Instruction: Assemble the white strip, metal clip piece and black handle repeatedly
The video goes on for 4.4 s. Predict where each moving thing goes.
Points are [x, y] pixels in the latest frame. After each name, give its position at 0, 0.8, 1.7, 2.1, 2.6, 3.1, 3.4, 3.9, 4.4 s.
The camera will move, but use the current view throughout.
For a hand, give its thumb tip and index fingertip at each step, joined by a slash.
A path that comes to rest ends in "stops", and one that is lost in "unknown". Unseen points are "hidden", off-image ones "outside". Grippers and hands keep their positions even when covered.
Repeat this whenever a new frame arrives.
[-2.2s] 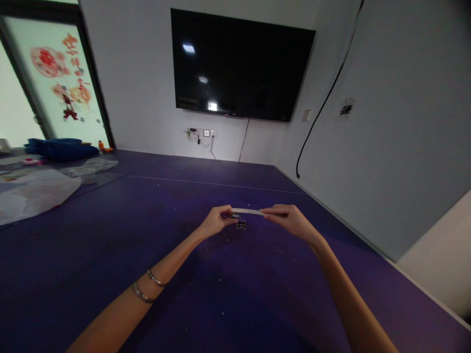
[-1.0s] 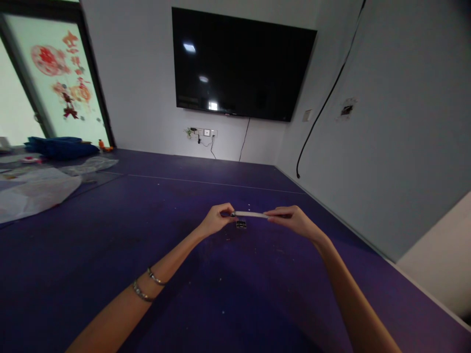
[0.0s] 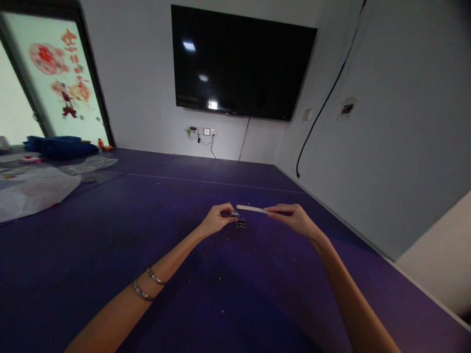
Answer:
white toothbrush-like strip: [258, 210] [253, 214] [255, 212] [257, 225] [261, 197] [255, 203] [250, 208] [250, 220] [250, 220]
black razor handle: [230, 215] [228, 215] [229, 214] [231, 216] [230, 217] [224, 205] [225, 206] [229, 208] [230, 208]
left hand: [239, 219]/[233, 218] [239, 220]/[235, 219] [239, 220]/[234, 218] [239, 220]/[235, 218] [237, 211]/[233, 213] [223, 203]/[228, 204] [229, 207]/[228, 206] [233, 210]/[232, 209] [234, 211]/[232, 210]
right hand: [271, 215]/[264, 210] [266, 219]/[260, 215] [269, 218]/[262, 214] [270, 224]/[263, 221] [270, 205]/[263, 197] [255, 212]/[253, 206] [251, 215]/[250, 202] [252, 228]/[249, 212] [249, 230]/[249, 214]

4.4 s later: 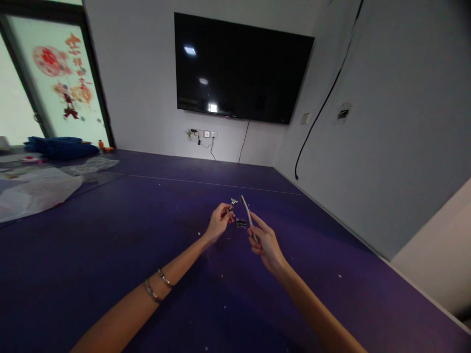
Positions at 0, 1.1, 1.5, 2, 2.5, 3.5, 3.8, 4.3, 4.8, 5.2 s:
white toothbrush-like strip: [250, 220] [251, 224] [251, 228] [253, 227] [253, 222] [252, 226] stops
right hand: [249, 230]/[249, 214] [251, 233]/[252, 218] [252, 236]/[251, 220] [251, 236]/[252, 221] [253, 232]/[252, 215] [254, 237]/[253, 220] [254, 240]/[252, 223] stops

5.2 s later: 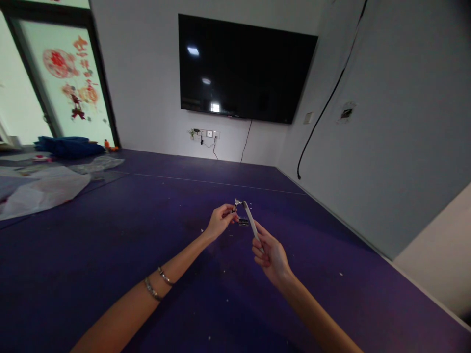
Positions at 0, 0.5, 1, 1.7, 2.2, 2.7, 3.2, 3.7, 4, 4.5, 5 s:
white toothbrush-like strip: [253, 227] [250, 230] [252, 226] [274, 203] [259, 205] [253, 210] [250, 210] [252, 211] [249, 210] [251, 211] [253, 212]
left hand: [238, 214]/[237, 212] [237, 215]/[235, 213] [239, 217]/[235, 215] [233, 208]/[236, 205] [234, 210]/[234, 219] [235, 213]/[232, 222] [238, 215]/[237, 226] [236, 215]/[233, 227] stops
right hand: [256, 236]/[251, 221] [253, 239]/[250, 224] [253, 237]/[252, 221] [270, 210]/[269, 201] [264, 206]/[265, 220] [259, 211]/[261, 223] stops

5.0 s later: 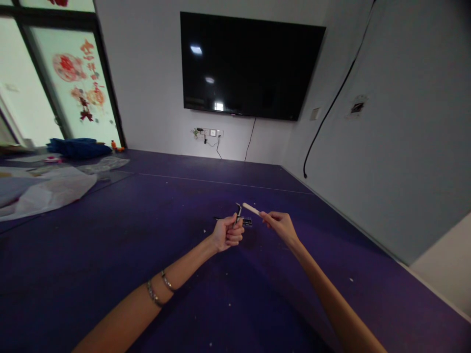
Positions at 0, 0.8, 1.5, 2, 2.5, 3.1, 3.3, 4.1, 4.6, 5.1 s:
white toothbrush-like strip: [257, 212] [255, 207] [259, 209] [255, 215] [257, 217] [261, 211] [260, 212] [261, 224] [250, 218] [244, 222]
left hand: [238, 215]/[235, 228] [236, 211]/[236, 221] [238, 213]/[245, 214] [239, 214]/[246, 211] [239, 215]/[246, 212] [239, 214]/[246, 213] [238, 215]/[245, 215] [239, 215]/[244, 216] [237, 211]/[237, 217] [240, 213]/[237, 220]
right hand: [261, 213]/[263, 224] [256, 211]/[251, 215] [271, 215]/[259, 206] [267, 220]/[255, 213] [270, 221]/[258, 215] [272, 219]/[259, 211] [272, 219]/[260, 213] [272, 226]/[260, 221] [248, 215]/[247, 216] [242, 219]/[242, 222]

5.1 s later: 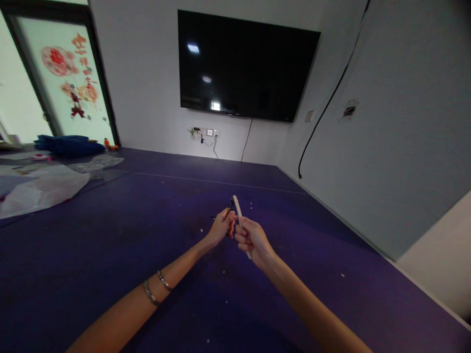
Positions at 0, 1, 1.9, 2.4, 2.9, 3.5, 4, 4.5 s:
white toothbrush-like strip: [241, 221] [235, 231] [235, 228] [239, 223] [244, 221] [240, 205] [238, 212] [240, 211]
black razor handle: [230, 215] [231, 213] [230, 212] [231, 211] [228, 212] [230, 223] [231, 228] [231, 230]
left hand: [237, 212]/[234, 219] [237, 213]/[235, 219] [235, 212]/[233, 218] [236, 212]/[234, 219] [233, 208]/[234, 214] [232, 218]/[235, 220] [233, 223]/[236, 225] [234, 225]/[235, 227]
right hand: [239, 218]/[239, 221] [236, 227]/[237, 234] [235, 224]/[237, 231] [237, 222]/[239, 227] [243, 217]/[241, 217] [244, 207]/[244, 210] [242, 213]/[241, 216] [242, 214]/[242, 216]

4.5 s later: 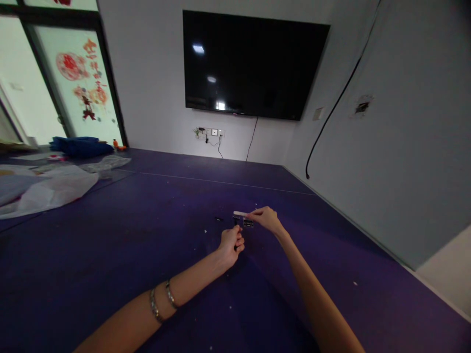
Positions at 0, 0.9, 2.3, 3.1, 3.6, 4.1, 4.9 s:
white toothbrush-like strip: [245, 214] [249, 213] [252, 227] [241, 244] stops
black razor handle: [236, 231] [236, 230] [233, 202] [238, 206] [237, 205] [238, 207] [234, 208]
metal razor head clip: [249, 222] [249, 222] [249, 222] [249, 222] [249, 222] [248, 220] [249, 211]
left hand: [239, 227]/[240, 229] [238, 225]/[240, 229] [239, 197]/[241, 203] [244, 204]/[244, 210] [243, 205]/[244, 211] [243, 206]/[244, 212] [239, 207]/[242, 212]
right hand: [247, 215]/[247, 217] [251, 214]/[250, 217] [251, 214]/[253, 222] [240, 229]/[244, 233] [250, 221]/[248, 221] [251, 219]/[250, 219] [256, 215]/[249, 211]

